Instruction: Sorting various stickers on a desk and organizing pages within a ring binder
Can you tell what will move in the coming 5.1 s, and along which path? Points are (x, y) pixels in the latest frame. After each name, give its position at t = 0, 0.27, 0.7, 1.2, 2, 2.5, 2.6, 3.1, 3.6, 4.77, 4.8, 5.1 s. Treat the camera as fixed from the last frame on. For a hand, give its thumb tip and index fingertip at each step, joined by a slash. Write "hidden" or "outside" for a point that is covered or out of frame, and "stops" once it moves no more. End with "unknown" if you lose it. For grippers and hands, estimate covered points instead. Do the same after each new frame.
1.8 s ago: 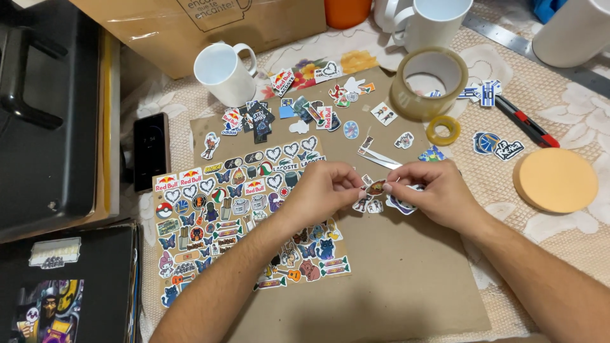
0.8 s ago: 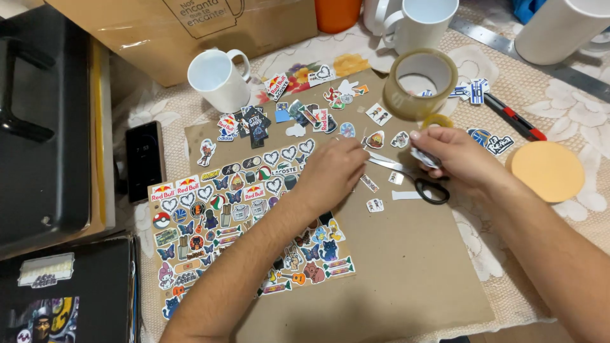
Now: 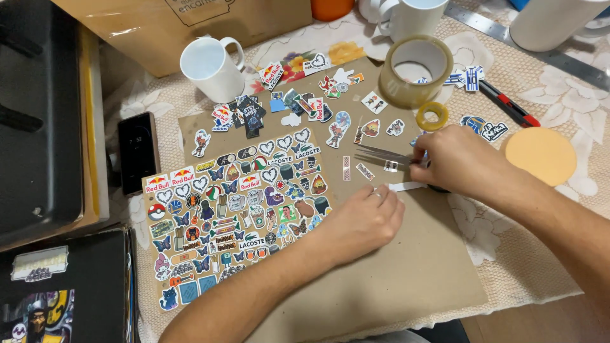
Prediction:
black-handled scissors: (404, 160) (451, 174) (465, 177) (462, 189) stops
small stack of stickers: hidden hidden hidden hidden (415, 153) (411, 151) (412, 151) (428, 152) (418, 167) (377, 203) stops
long candy wrapper sticker: (407, 187) (413, 185) (410, 191) (404, 196) (383, 149) (379, 151) (378, 151) stops
white heart sticker: hidden hidden hidden hidden hidden hidden hidden (383, 204) (391, 230) stops
left hand: (389, 216)/(397, 200) (402, 199)/(409, 188) (395, 203)/(407, 196) (392, 206)/(413, 187) (366, 143)/(373, 125) (387, 166)/(387, 155) (386, 166)/(385, 158) (382, 197)/(388, 194) (347, 166)/(343, 161) (148, 240)/(132, 220) (147, 240)/(135, 220) (141, 236)/(135, 222)
right hand: (419, 168)/(421, 163) (456, 183)/(464, 180) (464, 181)/(475, 185) (426, 205)/(418, 192) (411, 113)/(398, 134) (399, 155)/(395, 131) (400, 152)/(394, 135) (414, 160)/(409, 151) (409, 163)/(402, 173) (343, 224)/(338, 215) (342, 224)/(336, 214) (335, 224)/(338, 223)

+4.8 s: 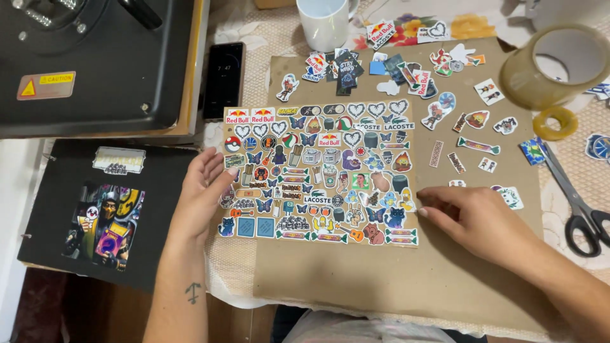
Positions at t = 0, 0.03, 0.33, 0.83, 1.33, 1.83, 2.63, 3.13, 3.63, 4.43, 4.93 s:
brown sheet covered in stickers: (319, 172) (319, 172) (318, 174) (320, 170) (328, 190) (316, 192) (312, 193) (334, 194) (328, 188) stops
left hand: (231, 172)/(214, 149) (230, 171)/(216, 149) (225, 166)/(214, 152) (237, 189)/(238, 174) (244, 210)/(240, 185) (388, 195)/(373, 203) (372, 201)/(365, 205) (361, 208)/(360, 205) (286, 190)/(289, 188) (414, 206)/(421, 202) (393, 208)/(405, 181)
right hand: (425, 213)/(419, 202) (424, 213)/(417, 201) (414, 210)/(416, 210) (421, 198)/(416, 163) (430, 189)/(422, 178) (391, 195)/(395, 175) (378, 196)/(380, 180) (416, 203)/(410, 179) outside (432, 206)/(441, 195) (453, 220)/(456, 232)

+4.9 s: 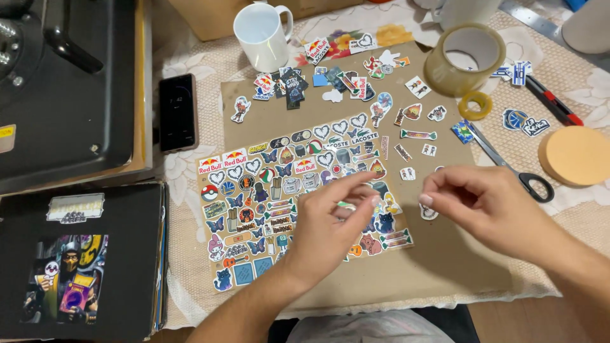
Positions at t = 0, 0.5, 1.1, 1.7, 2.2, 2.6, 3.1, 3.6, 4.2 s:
brown sheet covered in stickers: (300, 198) (300, 198) (306, 202) (295, 195) (349, 162) (331, 87) (335, 99) (334, 102) (321, 153)
left hand: (372, 202)/(376, 174) (202, 224)/(187, 201) (189, 241)/(187, 223) (204, 244)/(206, 231) (191, 171)/(186, 156) (182, 153)/(186, 143) (188, 163)/(187, 159) (185, 164)/(184, 156) (210, 190)/(209, 175)
right hand: (424, 199)/(429, 209) (471, 232)/(489, 227) (464, 201)/(468, 191) (385, 186)/(376, 160) (467, 84)/(463, 74) (477, 92)/(477, 85) (478, 98)/(476, 84) (477, 99)/(474, 86) (448, 144)/(432, 130)

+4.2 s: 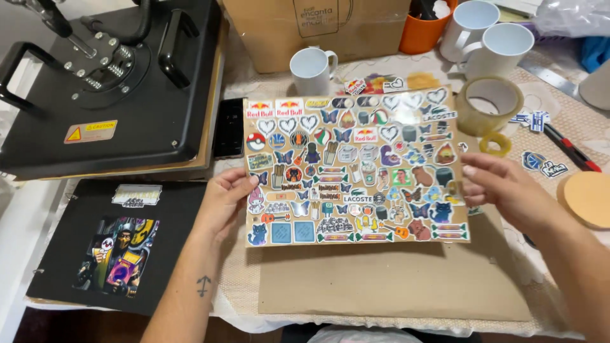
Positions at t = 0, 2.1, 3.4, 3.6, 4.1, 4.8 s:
black sticker ring binder: (116, 246) (116, 246) (109, 246) (107, 249) (155, 269) (379, 251)
left hand: (257, 182)/(258, 171) (228, 282)/(216, 260) (87, 299)/(76, 282) (79, 301)/(72, 283) (69, 336)/(70, 324) outside/(358, 290)
right hand: (469, 172)/(456, 159) (419, 139)/(407, 136) (168, 232)/(165, 238) (148, 237)/(158, 240) (218, 250)/(217, 253) (461, 232)/(467, 211)

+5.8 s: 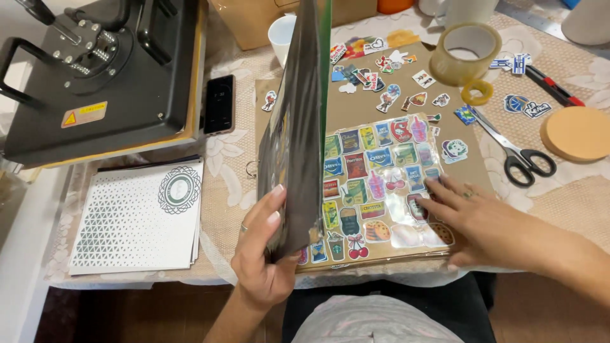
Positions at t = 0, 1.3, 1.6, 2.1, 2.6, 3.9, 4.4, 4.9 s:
black sticker ring binder: (338, 191) (361, 175) (363, 186) (366, 176) (362, 185) (368, 178) (289, 178) (242, 227)
left hand: (297, 249)/(276, 217) (364, 235)/(347, 248) (376, 244)/(360, 261) (384, 230)/(371, 237) (379, 234)/(364, 248) (402, 247)/(365, 252) (246, 205)/(237, 222) (75, 314)/(22, 328)
right hand: (450, 265)/(417, 197) (451, 241)/(454, 230) (467, 237)/(474, 246) (469, 224)/(491, 199) (447, 250)/(453, 234) (479, 201)/(473, 201) (362, 155)/(358, 122) (254, 201)/(244, 182)

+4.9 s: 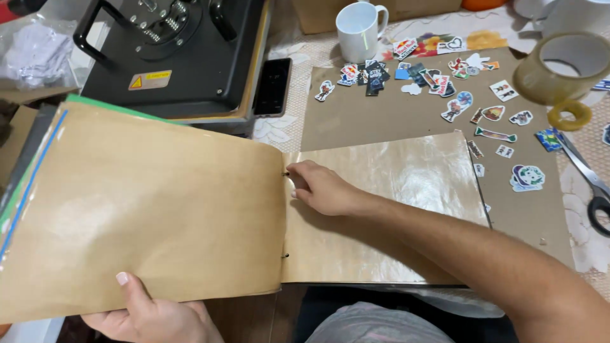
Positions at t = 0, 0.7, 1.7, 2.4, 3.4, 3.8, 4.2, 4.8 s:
black sticker ring binder: (285, 217) (278, 204) (278, 203) (282, 202) stops
left hand: (127, 273)/(83, 277) (154, 236)/(148, 234) (267, 244)/(272, 242) (260, 234)/(241, 207) (125, 222)/(94, 230) (164, 217)/(131, 220) (160, 210)/(136, 217) (135, 212)/(131, 211)
right hand: (296, 192)/(289, 170) (286, 159)/(292, 158) (286, 161)/(286, 163) (282, 162)/(295, 164) (294, 172)/(290, 154) (304, 178)/(297, 156) (309, 177)/(300, 155) (310, 179)/(300, 155)

